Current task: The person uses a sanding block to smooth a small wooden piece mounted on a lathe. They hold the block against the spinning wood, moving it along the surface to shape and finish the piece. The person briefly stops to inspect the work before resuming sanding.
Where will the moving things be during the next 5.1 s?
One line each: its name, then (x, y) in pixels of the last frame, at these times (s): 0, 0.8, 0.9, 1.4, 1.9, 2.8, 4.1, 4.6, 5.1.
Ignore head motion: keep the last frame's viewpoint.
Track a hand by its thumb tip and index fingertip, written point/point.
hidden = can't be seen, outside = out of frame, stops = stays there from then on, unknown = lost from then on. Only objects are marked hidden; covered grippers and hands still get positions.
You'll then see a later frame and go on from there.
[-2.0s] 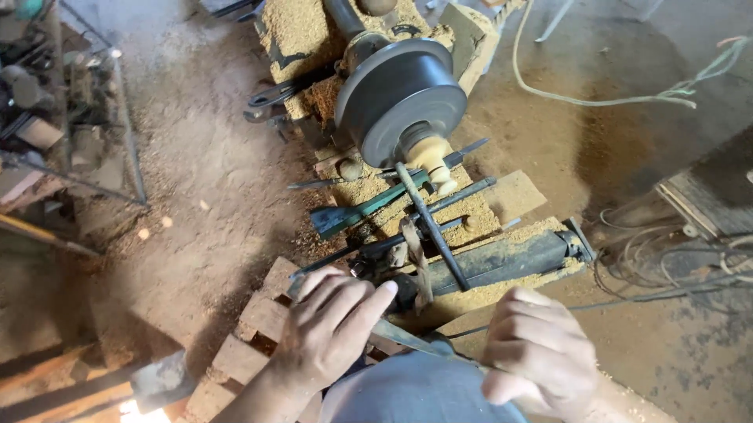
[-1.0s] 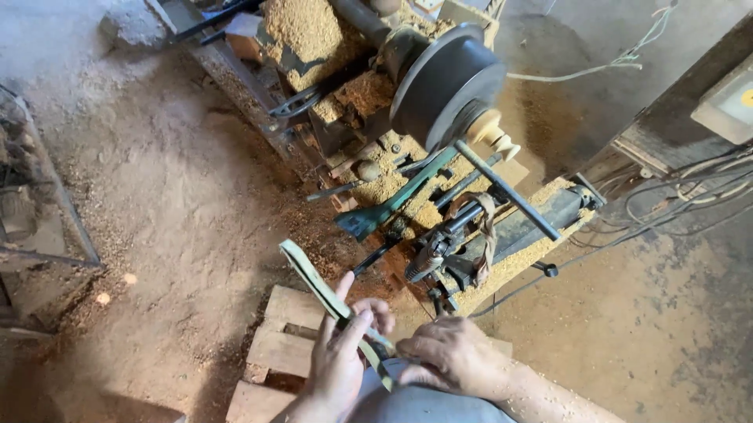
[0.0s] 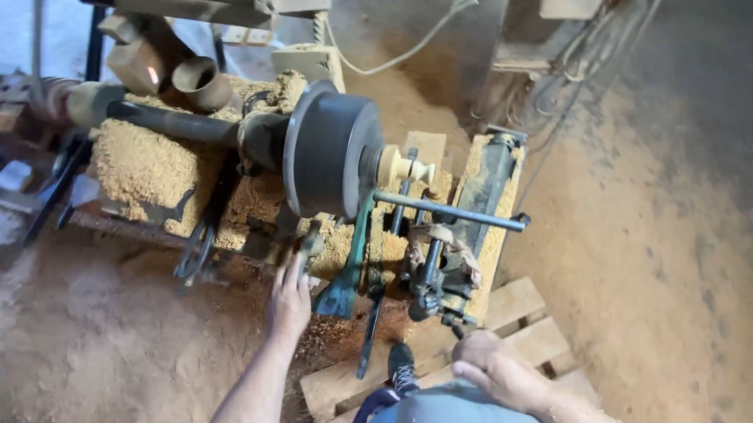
rounded gray-brown sanding block: (314, 244) (339, 261) (342, 264) (363, 278) (454, 281) (500, 185) (449, 181) stops
strip of sandpaper: (301, 247) (290, 222) stops
left hand: (305, 278)/(299, 253) (326, 254)/(317, 225) (318, 256)/(317, 226) (359, 268)/(364, 259) (476, 301)/(455, 251) (540, 338)/(514, 291) (432, 372)/(434, 349) (433, 366)/(435, 344) (433, 363)/(437, 342)
right hand: (451, 371)/(461, 376) (453, 356)/(456, 370) (453, 356)/(455, 368) (451, 365)/(455, 373) (497, 388)/(480, 379) (511, 217)/(507, 164) (441, 206)/(450, 162) stops

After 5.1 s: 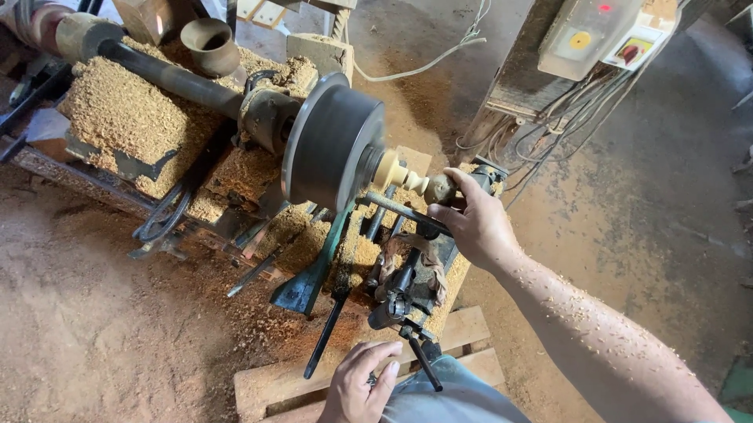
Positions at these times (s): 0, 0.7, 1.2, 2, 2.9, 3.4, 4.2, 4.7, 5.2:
rounded gray-brown sanding block: (439, 189) (440, 187) (441, 188) (445, 170) (432, 166) (428, 165) (426, 172) (458, 180) (482, 257)
left hand: (393, 363)/(400, 344) (394, 369)/(399, 350) (390, 377)/(395, 356) (417, 387)/(420, 366) (439, 372)/(439, 350) (442, 366)/(441, 346) (437, 374)/(434, 355) (439, 373)/(434, 351) (506, 280)/(472, 245)
right hand: (433, 210)/(446, 173) (432, 208)/(445, 170) (428, 207)/(444, 173) (446, 183)/(445, 142) (436, 174)/(427, 149) (433, 173)/(422, 150) (423, 183)/(411, 162) (468, 194)/(448, 153) (499, 285)/(498, 247)

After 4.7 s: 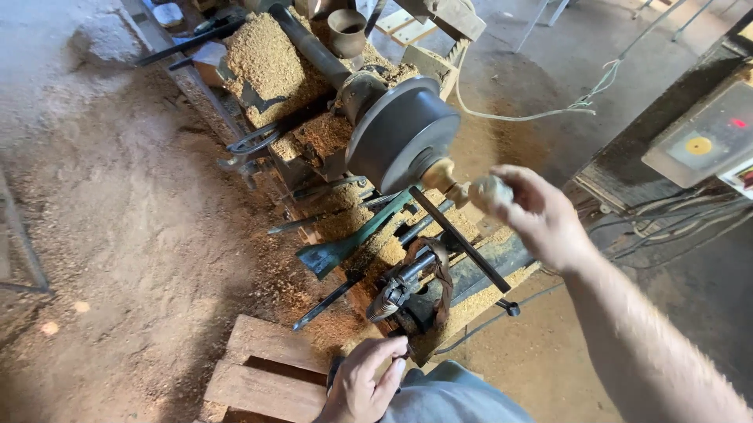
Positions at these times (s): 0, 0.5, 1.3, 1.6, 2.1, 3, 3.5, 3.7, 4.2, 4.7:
rounded gray-brown sanding block: (489, 194) (501, 264) (491, 205) (495, 200) (502, 197) stops
left hand: (399, 360)/(404, 339) (490, 287)/(475, 250) (462, 230)/(457, 198) (468, 221)/(463, 192) stops
right hand: (491, 205)/(492, 171) (486, 299)/(498, 261) (477, 269)/(489, 214) (478, 269)/(493, 209) (486, 264)/(497, 210) (486, 266)/(493, 211) (486, 266)/(495, 211) (490, 265)/(495, 210) (487, 270)/(490, 211) (493, 263)/(497, 213)

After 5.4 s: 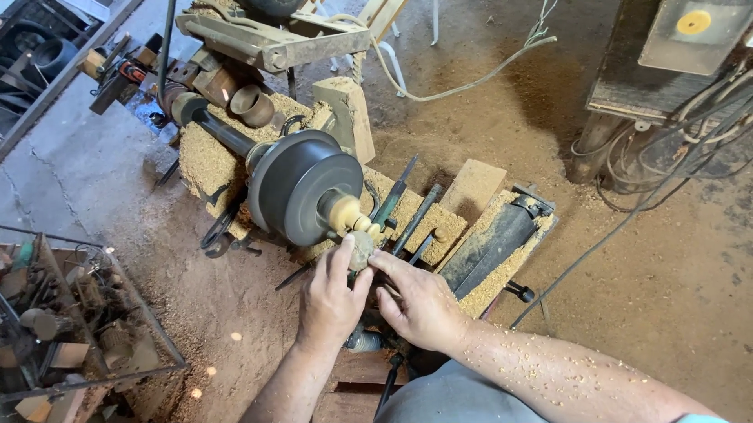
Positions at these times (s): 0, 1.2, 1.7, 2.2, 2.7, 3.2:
rounded gray-brown sanding block: (359, 249) (336, 271) (265, 364) (293, 302) (295, 251) (289, 254)
left hand: (369, 268)/(349, 242) (355, 283)/(322, 258) (280, 368)/(267, 351) (311, 305)/(301, 290) (310, 265)/(306, 238) (321, 283)/(315, 264)
right hand: (383, 292)/(373, 256) (374, 297)/(362, 266) (375, 294)/(372, 279) (373, 282)/(395, 286) (374, 280)/(398, 295) (366, 281)/(393, 293)

